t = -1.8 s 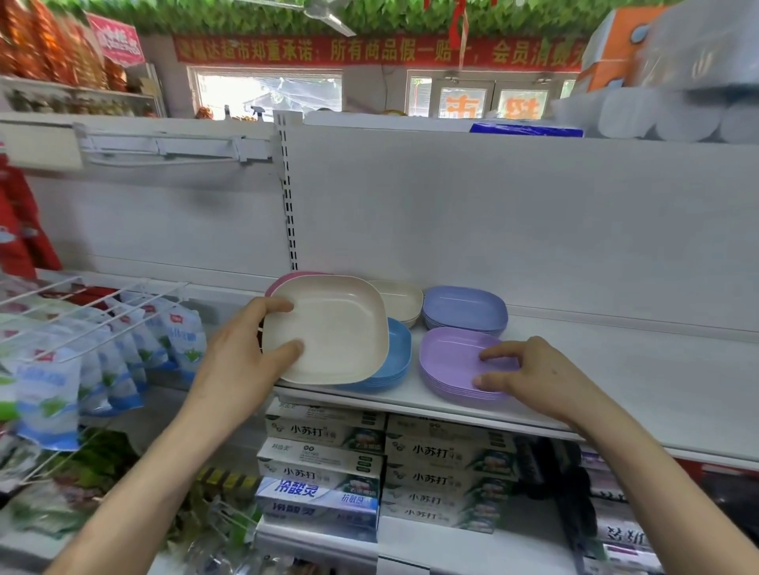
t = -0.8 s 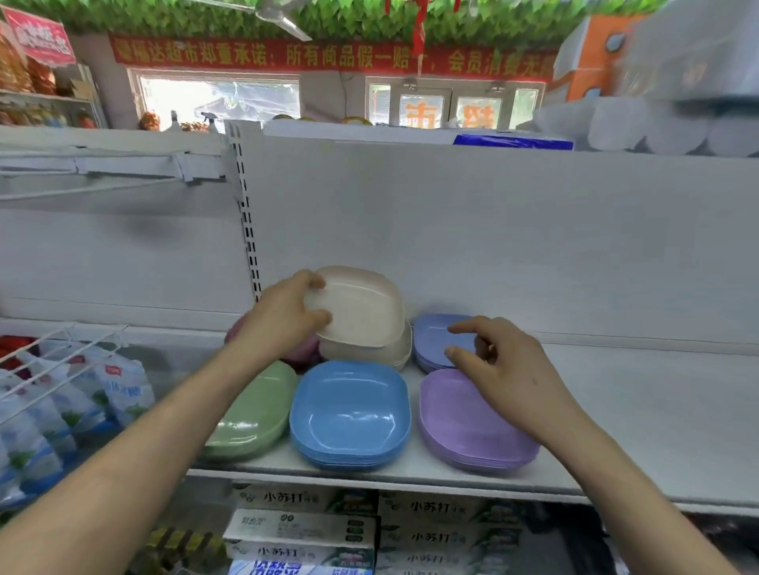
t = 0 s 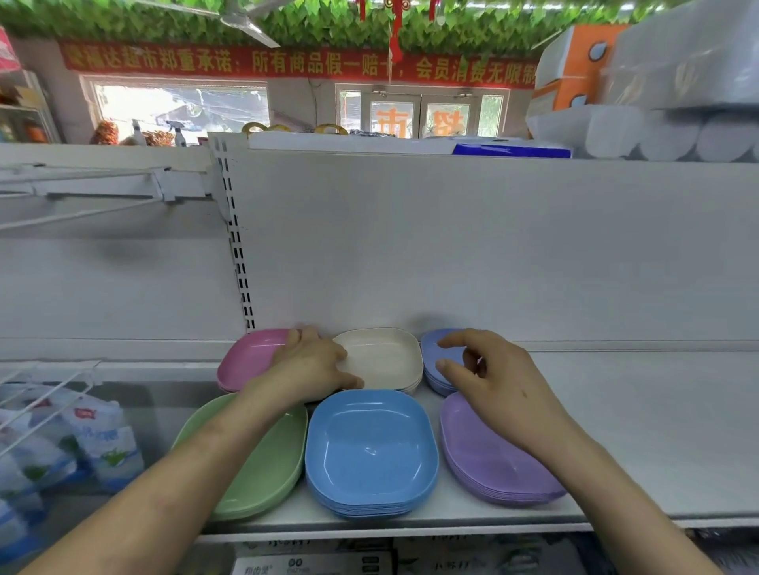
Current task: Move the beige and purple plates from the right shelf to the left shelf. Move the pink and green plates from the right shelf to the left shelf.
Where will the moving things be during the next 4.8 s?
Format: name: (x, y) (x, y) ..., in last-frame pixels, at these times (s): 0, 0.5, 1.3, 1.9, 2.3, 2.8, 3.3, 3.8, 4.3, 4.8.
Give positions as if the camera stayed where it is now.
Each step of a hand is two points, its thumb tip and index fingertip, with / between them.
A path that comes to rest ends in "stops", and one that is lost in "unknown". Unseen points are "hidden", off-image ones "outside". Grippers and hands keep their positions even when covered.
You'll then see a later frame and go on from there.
beige square plate: (376, 358) (415, 369) stops
left hand: (364, 381)/(346, 354) (472, 343)/(466, 329) outside outside outside outside outside outside outside outside
right hand: (445, 361)/(440, 344) (560, 380)/(551, 361) outside outside outside outside outside outside outside outside

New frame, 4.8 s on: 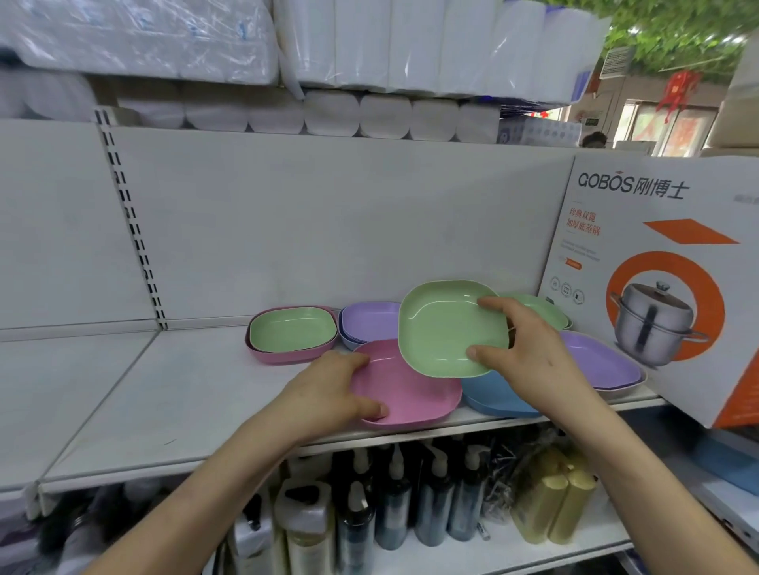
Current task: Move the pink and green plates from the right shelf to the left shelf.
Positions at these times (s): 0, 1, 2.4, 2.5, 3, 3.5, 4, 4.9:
green square plate: (453, 328) (200, 374) hidden hidden hidden hidden hidden outside
pink square plate: (402, 384) (98, 404) hidden hidden hidden hidden hidden hidden
left hand: (390, 411)/(371, 374) (75, 439)/(62, 371) unknown
right hand: (472, 351)/(481, 301) (222, 401)/(228, 337) unknown

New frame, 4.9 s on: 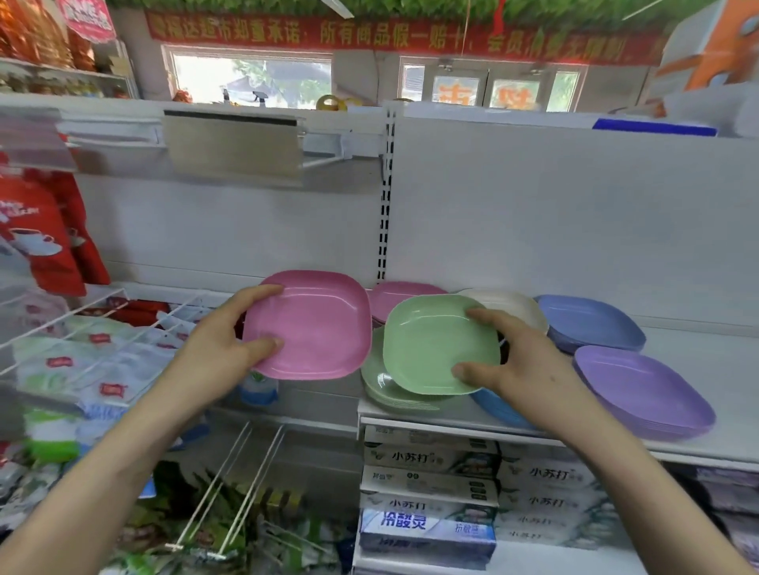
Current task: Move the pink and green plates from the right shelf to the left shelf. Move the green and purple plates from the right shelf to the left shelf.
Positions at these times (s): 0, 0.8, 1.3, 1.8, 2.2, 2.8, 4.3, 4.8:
green square plate: (441, 345) (414, 362) (414, 363) (414, 363) (414, 363) (414, 363) hidden hidden
pink square plate: (308, 325) (297, 312) (331, 283) (410, 294) (413, 304) (427, 299) hidden hidden
left hand: (277, 338)/(282, 287) (270, 325)/(272, 277) (304, 295)/(305, 254) (388, 301)/(389, 270) (394, 316)/(389, 293) (430, 274)/(431, 254) outside outside
right hand: (458, 368)/(469, 309) (421, 386)/(430, 348) (452, 339)/(452, 322) (522, 331)/(519, 319) (515, 333)/(513, 320) (539, 337)/(536, 325) outside outside

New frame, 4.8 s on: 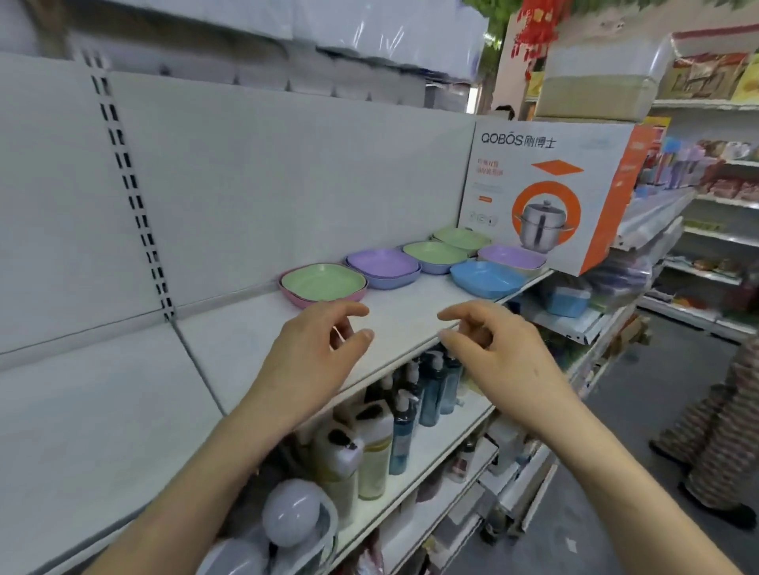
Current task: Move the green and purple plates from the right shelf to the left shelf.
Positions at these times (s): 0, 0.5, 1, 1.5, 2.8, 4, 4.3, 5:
purple square plate: (383, 262) (383, 262) (383, 262) (382, 266) (392, 239) (394, 234) (394, 243) (392, 241)
left hand: (369, 330)/(370, 311) (345, 279)/(341, 267) (318, 273)/(302, 261) (314, 289)/(279, 261) (277, 281)/(271, 255) (267, 278)/(277, 268) (263, 278)/(271, 264) (267, 280)/(273, 254)
right hand: (443, 330)/(438, 317) (423, 262)/(420, 259) (405, 255)/(405, 250) (408, 266)/(404, 248) (420, 224)/(408, 229) (412, 237)/(405, 221) stops

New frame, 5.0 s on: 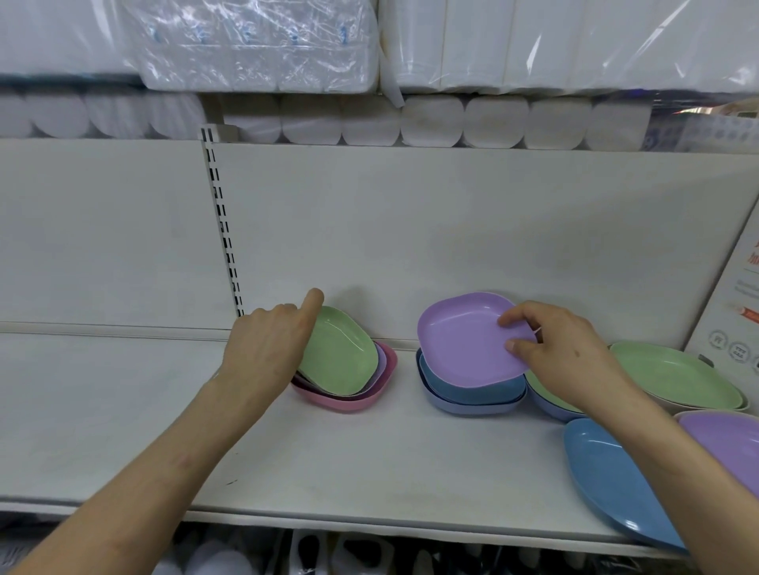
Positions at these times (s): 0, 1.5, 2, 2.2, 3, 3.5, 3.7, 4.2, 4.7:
green square plate: (334, 351) outside hidden hidden outside outside outside outside outside
purple square plate: (476, 339) outside outside outside outside outside outside outside outside
left hand: (258, 341)/(295, 315) outside unknown
right hand: (513, 341)/(501, 323) outside outside outside outside outside outside outside outside

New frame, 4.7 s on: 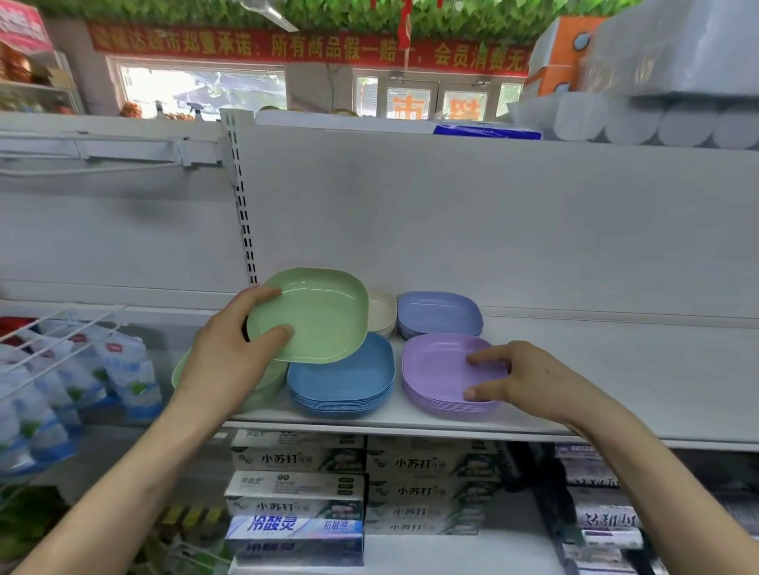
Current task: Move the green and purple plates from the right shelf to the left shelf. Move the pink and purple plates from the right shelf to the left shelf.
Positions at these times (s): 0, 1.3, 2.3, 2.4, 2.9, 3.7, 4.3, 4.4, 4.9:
green square plate: (308, 315) (227, 350) (208, 359) (208, 359) hidden hidden hidden hidden hidden
left hand: (289, 327)/(280, 290) (213, 353)/(208, 316) (298, 336)/(299, 319) (354, 339)/(356, 321) outside outside outside outside outside
right hand: (465, 396)/(468, 356) (406, 330)/(410, 311) (450, 371)/(449, 348) (503, 382)/(502, 356) outside outside outside outside outside

